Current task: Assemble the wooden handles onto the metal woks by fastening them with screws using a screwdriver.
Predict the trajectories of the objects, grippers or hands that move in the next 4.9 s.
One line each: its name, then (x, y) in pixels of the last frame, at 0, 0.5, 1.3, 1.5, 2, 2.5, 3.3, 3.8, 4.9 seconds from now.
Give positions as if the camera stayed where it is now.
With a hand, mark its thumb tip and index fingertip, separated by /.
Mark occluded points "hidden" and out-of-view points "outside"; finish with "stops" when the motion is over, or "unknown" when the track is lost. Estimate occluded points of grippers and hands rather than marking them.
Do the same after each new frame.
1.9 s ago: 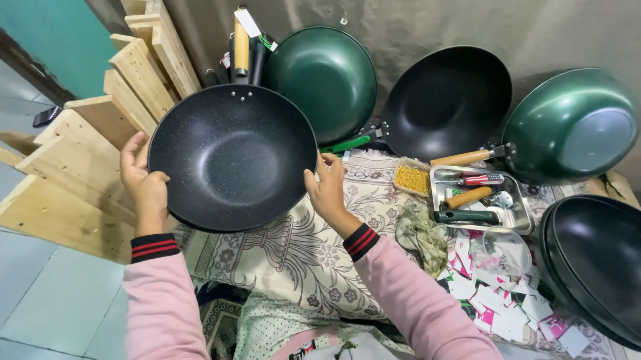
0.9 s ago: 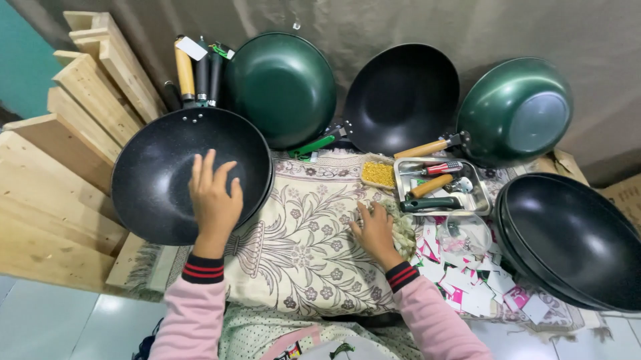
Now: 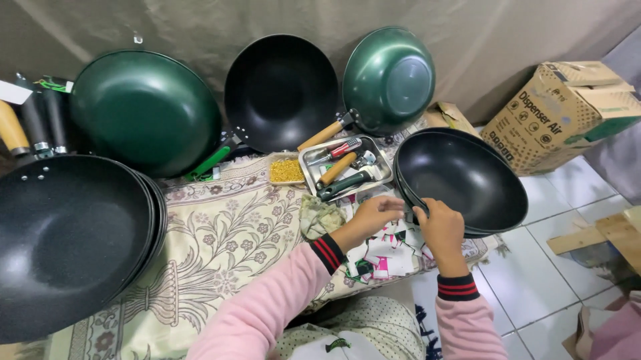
green wok with black interior: (462, 181) (455, 175) (458, 174) (459, 175) (459, 172) (458, 174) (416, 152) (295, 155) (266, 207)
left hand: (403, 216)/(404, 203) (423, 215)/(420, 205) (451, 217)/(423, 185) (447, 227)/(421, 191) (447, 239)/(422, 198) (442, 237)/(423, 201) (373, 159)/(388, 165) (266, 216)/(273, 192) (212, 230)/(196, 212)
right hand: (415, 208)/(424, 202) (421, 200)/(426, 197) (424, 196)/(425, 198) (427, 197)/(426, 198) (427, 195)/(426, 193) (447, 171)/(445, 174) (415, 194)/(415, 194) (301, 233)/(297, 227) (328, 214)/(332, 179)

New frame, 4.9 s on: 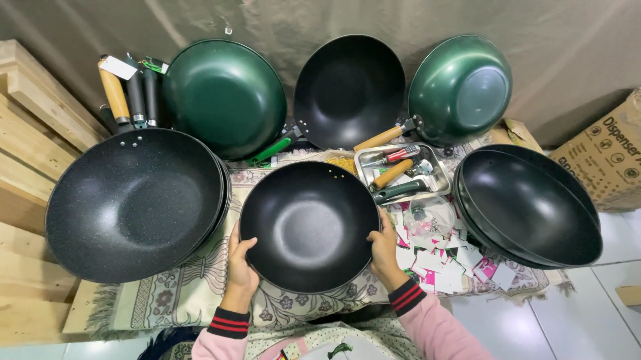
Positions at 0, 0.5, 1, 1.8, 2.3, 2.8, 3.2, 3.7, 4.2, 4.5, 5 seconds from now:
green wok with black interior: (309, 226) (306, 227) (302, 227) (298, 234) (298, 234) (298, 234) (298, 234) (298, 234) (298, 234) (301, 230) (286, 217)
wooden handle with hanging loop: (393, 173) (393, 173) (393, 173) (401, 172) (391, 178) (415, 156) (403, 172) (387, 169) (407, 168) (420, 170) (445, 164)
left hand: (254, 238)/(242, 216) (284, 244)/(251, 210) (289, 216)/(264, 182) (382, 205)/(379, 192) (389, 201)/(375, 195) (378, 193)/(379, 172) (364, 201)/(362, 197) (354, 212)/(354, 213) (381, 229)/(371, 230) (378, 253)/(357, 219) (343, 225)/(335, 229)
right hand: (369, 239)/(378, 203) (375, 212)/(375, 201) (366, 236)/(374, 238) (380, 186)/(376, 180) (386, 193)/(376, 182) (410, 159)/(418, 145) (409, 160)/(416, 149) (356, 197)/(366, 189) (372, 199)/(378, 190) (383, 200)/(390, 189) (400, 192)/(408, 181)

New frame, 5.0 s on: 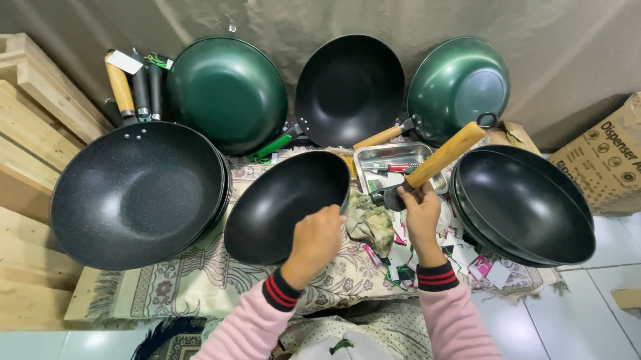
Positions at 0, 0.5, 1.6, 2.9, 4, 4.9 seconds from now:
green wok with black interior: (286, 207) (299, 209) (292, 219) (292, 220) (290, 215) (292, 214)
wooden handle with hanging loop: (444, 156) (451, 144) (342, 165) (340, 167) (339, 184) (337, 180)
left hand: (343, 217)/(334, 221) (291, 182)/(285, 200) (291, 189)/(282, 212) (292, 195)/(282, 214) (304, 215)/(282, 215) (303, 213)/(280, 215)
right hand: (400, 187)/(408, 176) (392, 178)/(401, 166) (311, 188)/(309, 188) (308, 198)/(311, 194) (306, 202)/(311, 199) (322, 215)/(320, 200)

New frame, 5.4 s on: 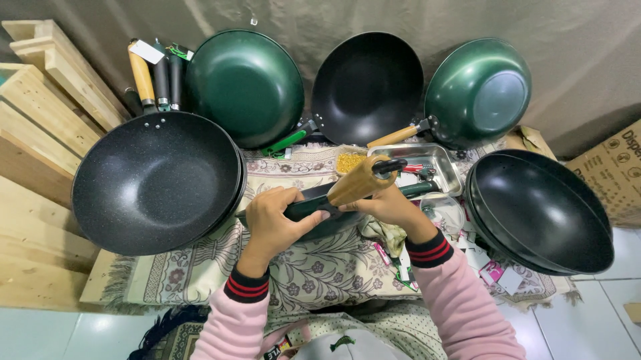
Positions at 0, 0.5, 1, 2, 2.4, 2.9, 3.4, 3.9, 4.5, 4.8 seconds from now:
green wok with black interior: (316, 212) (313, 214) (313, 211) (318, 196) (318, 197) (320, 200) (319, 203) (322, 203) (318, 208) (319, 211)
wooden handle with hanging loop: (359, 181) (356, 184) (350, 194) (277, 167) (277, 168) (289, 174) (295, 177) (304, 183) (303, 185) (321, 187)
small metal screw: hidden hidden hidden hidden hidden hidden (432, 184) (355, 151) (341, 147) (341, 146)
left hand: (325, 212)/(303, 213) (321, 210)/(300, 214) (326, 212)/(318, 214) (309, 193)/(299, 206) (308, 195)/(299, 209) (311, 198)/(297, 215) (311, 202)/(298, 217) (316, 205)/(301, 218) (312, 204)/(302, 213) (314, 203)/(312, 206)
right hand: (340, 210)/(337, 198) (332, 212)/(330, 197) (335, 211)/(342, 197) (441, 218)/(436, 212) (426, 220)/(421, 212) (425, 219)/(423, 217) (433, 195)/(435, 188) (373, 149)/(369, 147) (346, 149)/(342, 146) (346, 148)/(342, 145)

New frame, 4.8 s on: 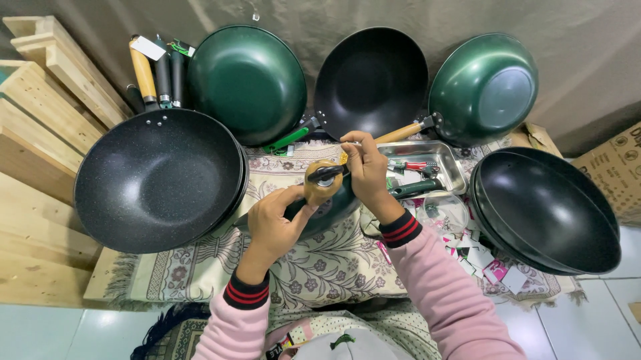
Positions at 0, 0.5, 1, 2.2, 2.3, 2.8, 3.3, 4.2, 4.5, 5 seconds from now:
green wok with black interior: (319, 207) (311, 203) (303, 200) stops
wooden handle with hanging loop: (322, 183) (327, 189) (344, 206) (363, 223) stops
small metal screw: (343, 142) (341, 142) (321, 193) hidden hidden hidden hidden hidden hidden hidden
left hand: (315, 199)/(313, 202) (317, 202)/(313, 202) (322, 208)/(323, 206) (322, 219)/(330, 207) stops
right hand: (347, 144)/(343, 140) (345, 144)/(342, 141) (322, 194)/(317, 191) (328, 215)/(323, 216) (326, 213)/(323, 215) (321, 218)/(316, 220) (326, 217)/(322, 219) (317, 210)/(314, 219) (327, 200)/(304, 208) (351, 219)/(306, 208)

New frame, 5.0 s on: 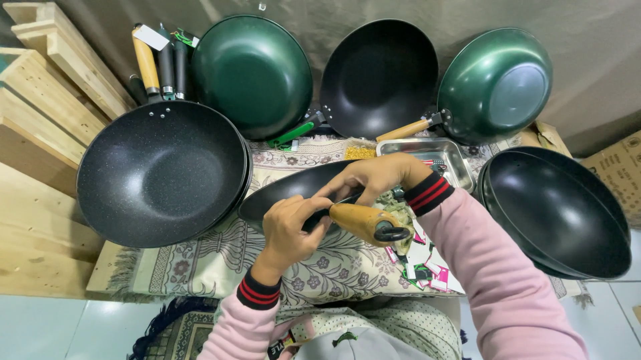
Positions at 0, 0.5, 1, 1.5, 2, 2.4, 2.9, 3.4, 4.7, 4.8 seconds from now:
green wok with black interior: (307, 195) (308, 195) (313, 196) (319, 205) (323, 199) (328, 185) (331, 172) (324, 167) stops
wooden handle with hanging loop: (364, 222) (363, 219) (365, 209) (361, 192) (370, 197) (383, 206) (303, 168) (294, 177) (317, 189) (322, 191)
small metal screw: hidden hidden hidden hidden hidden hidden hidden hidden (432, 198) (426, 182)
left hand: (327, 216)/(331, 206) (326, 214)/(329, 204) (328, 212)/(321, 196) (334, 213)/(324, 209) (340, 211)/(332, 214) (351, 209)/(345, 210) (323, 190)/(319, 189) (319, 190)/(314, 189) (331, 191)/(314, 211) (333, 191)/(315, 212)
right hand: (355, 218)/(309, 205) (334, 216)/(309, 205) (337, 212)/(321, 204) (342, 213)/(332, 207) (345, 212)/(340, 200) (362, 204)/(355, 177) (456, 200)/(455, 195) (429, 219)/(430, 218) (439, 201)/(442, 199) (425, 186)/(431, 185)

